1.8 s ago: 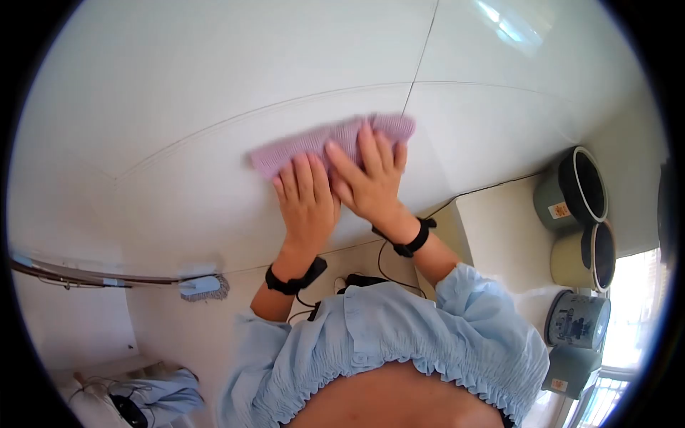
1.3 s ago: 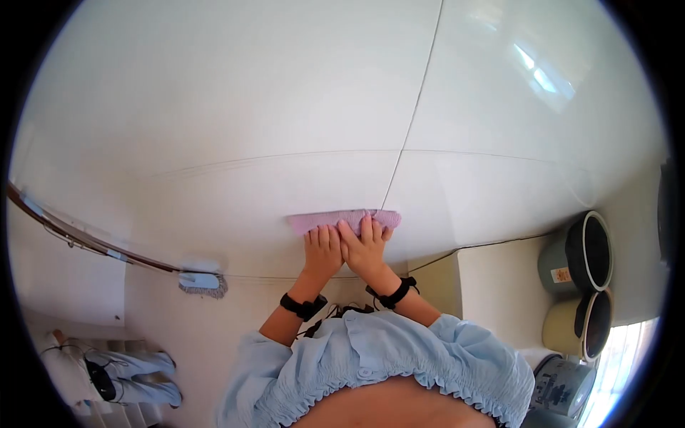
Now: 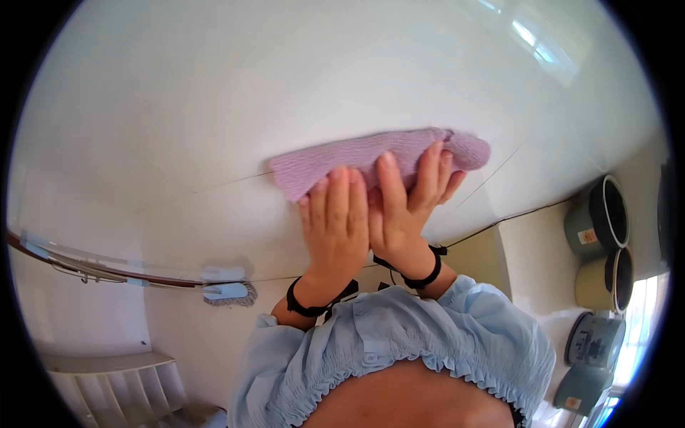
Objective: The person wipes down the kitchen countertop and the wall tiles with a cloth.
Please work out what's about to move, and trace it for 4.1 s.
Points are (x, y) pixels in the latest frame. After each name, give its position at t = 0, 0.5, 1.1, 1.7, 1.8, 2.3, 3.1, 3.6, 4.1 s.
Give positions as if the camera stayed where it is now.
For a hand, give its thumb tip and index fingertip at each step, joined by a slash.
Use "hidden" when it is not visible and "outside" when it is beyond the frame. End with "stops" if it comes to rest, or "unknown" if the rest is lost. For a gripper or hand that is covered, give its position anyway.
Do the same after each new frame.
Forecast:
pink cleaning cloth: (375, 160) (288, 219) (301, 196) (433, 194) (432, 202) (446, 197) outside (100, 70) hidden
left hand: (365, 202)/(343, 172) (290, 237)/(270, 223) (311, 228)/(279, 204) (422, 221)/(425, 201) (422, 225)/(424, 208) (425, 224)/(435, 205) unknown
right hand: (367, 190)/(369, 155) (280, 236)/(276, 221) (309, 228)/(299, 204) (425, 219)/(435, 192) (422, 220)/(428, 200) (427, 212)/(441, 192) unknown

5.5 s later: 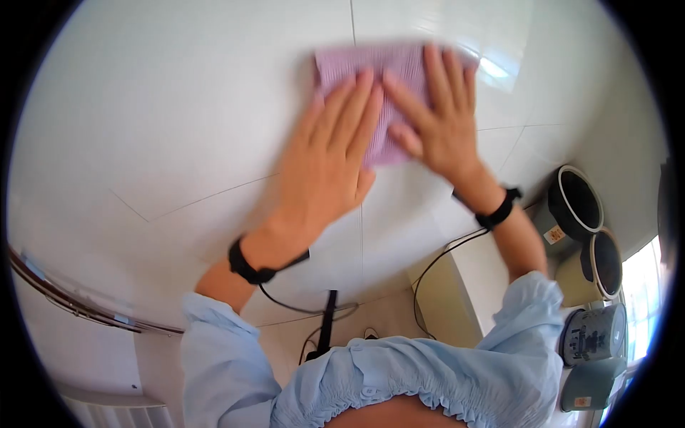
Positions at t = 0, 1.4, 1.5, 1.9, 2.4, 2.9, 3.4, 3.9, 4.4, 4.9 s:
pink cleaning cloth: (390, 98) (210, 258) (216, 260) (195, 223) (103, 202) (92, 234) (146, 273) (148, 279) (131, 264) (167, 242)
left hand: (366, 160)/(375, 90) (215, 285)/(201, 259) (222, 287)/(207, 263) (205, 263)/(189, 231) (121, 235)/(102, 200) (105, 262)/(90, 234) (157, 294)/(141, 276) (160, 298)/(144, 280) (144, 285)/(124, 269) (177, 277)/(167, 249)
right hand: (389, 121)/(383, 77) (207, 270)/(205, 256) (213, 271)/(210, 258) (193, 245)/(191, 221) (110, 224)/(100, 194) (96, 251)/(87, 230) (145, 285)/(139, 273) (146, 289)/(138, 278) (136, 279)/(123, 269) (164, 258)/(162, 241)

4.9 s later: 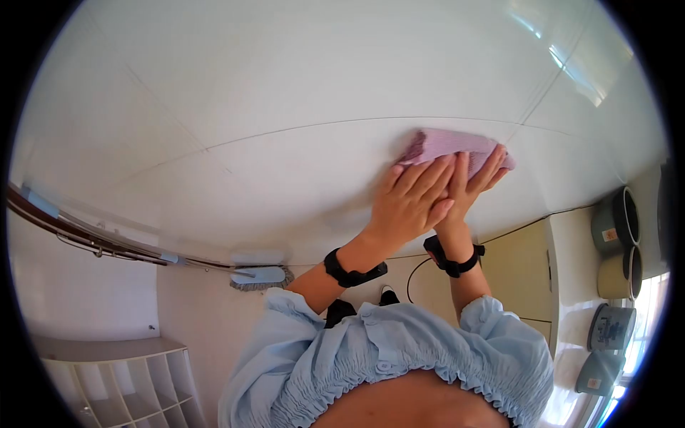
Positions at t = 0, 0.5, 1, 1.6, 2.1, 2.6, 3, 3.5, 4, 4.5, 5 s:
pink cleaning cloth: (455, 152) (279, 204) (445, 199) (398, 227) (247, 175) (240, 68) (400, 89) (483, 48) (179, 63) (104, 153) (98, 173)
left hand: (449, 203)/(443, 161) (301, 229)/(276, 205) (442, 227)/(435, 202) (395, 254)/(389, 233) (249, 207)/(229, 185) (270, 141)/(207, 69) (371, 164)/(376, 72) (434, 112)/(475, 27) (136, 50)/outside (106, 138)/(60, 134) unknown
right hand: (438, 173)/(450, 148) (285, 220)/(258, 208) (435, 210)/(437, 196) (397, 237)/(391, 227) (260, 201)/(211, 190) (302, 144)/(225, 72) (401, 145)/(386, 75) (476, 112)/(471, 26) (190, 54)/(129, 8) (131, 136)/(89, 125) unknown

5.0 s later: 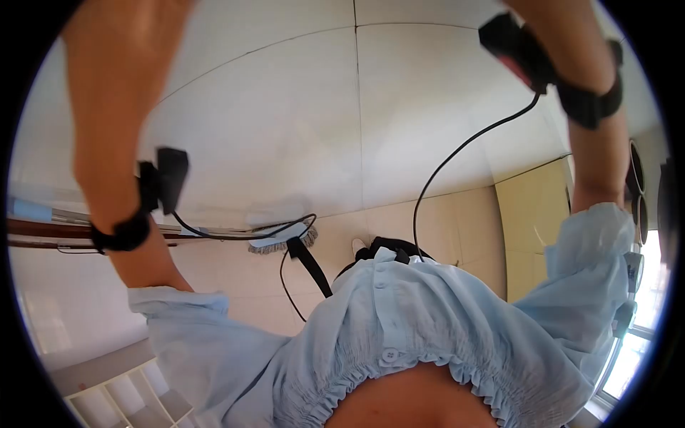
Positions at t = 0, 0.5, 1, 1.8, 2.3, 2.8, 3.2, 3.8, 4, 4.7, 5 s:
pink cleaning cloth: outside (162, 28) (241, 108) (199, 121) (152, 142) (149, 174) (156, 167) (271, 99) (251, 99) (127, 94) (163, 149)

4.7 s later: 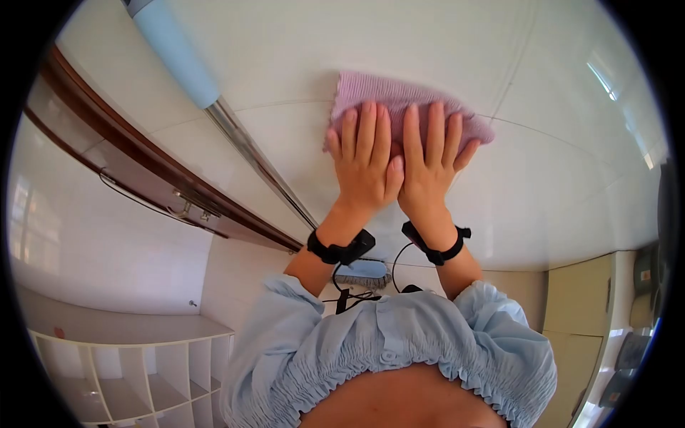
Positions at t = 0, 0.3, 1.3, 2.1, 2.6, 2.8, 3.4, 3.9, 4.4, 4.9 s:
pink cleaning cloth: (398, 112) (354, 159) (434, 163) (334, 197) (467, 198) (535, 138) (530, 181) (511, 223) (560, 192) (421, 220)
left hand: (403, 165)/(380, 115) (356, 191)/(335, 160) (432, 194)/(420, 159) (351, 221)/(319, 199) (468, 232)/(460, 202) (536, 195)/(529, 143) (529, 217)/(526, 183) (506, 253)/(506, 229) (558, 231)/(555, 198) (440, 258)/(415, 227)
right hand: (404, 153)/(407, 116) (354, 183)/(348, 160) (426, 182)/(432, 163) (341, 215)/(323, 195) (464, 211)/(469, 193) (530, 159)/(549, 129) (523, 195)/(534, 173) (504, 234)/(511, 225) (552, 205)/(561, 189) (431, 228)/(411, 222)

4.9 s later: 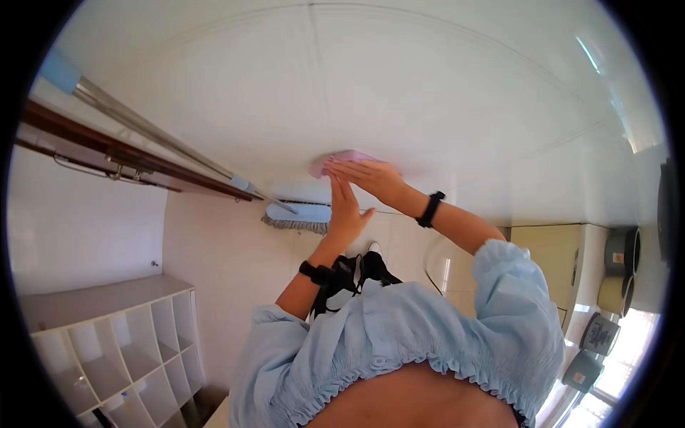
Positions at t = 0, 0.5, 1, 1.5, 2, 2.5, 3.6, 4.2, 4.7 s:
pink cleaning cloth: (348, 163) (408, 175) (549, 130) (409, 111) (389, 132) (492, 80) (608, 148) (609, 162) (568, 171)
left hand: (373, 208)/(339, 171) (416, 229)/(405, 186) (518, 200)/(532, 145) (412, 173)/(386, 112) (382, 171)/(376, 132) (464, 138)/(463, 90) (589, 177)/(599, 142) (595, 198)/(601, 149) (552, 206)/(559, 171)
right hand: (360, 173)/(333, 165) (424, 185)/(408, 173) (525, 160)/(555, 128) (413, 144)/(411, 107) (393, 146)/(393, 125) (489, 115)/(505, 81) (601, 169)/(615, 144) (606, 179)/(616, 152) (557, 174)/(573, 165)

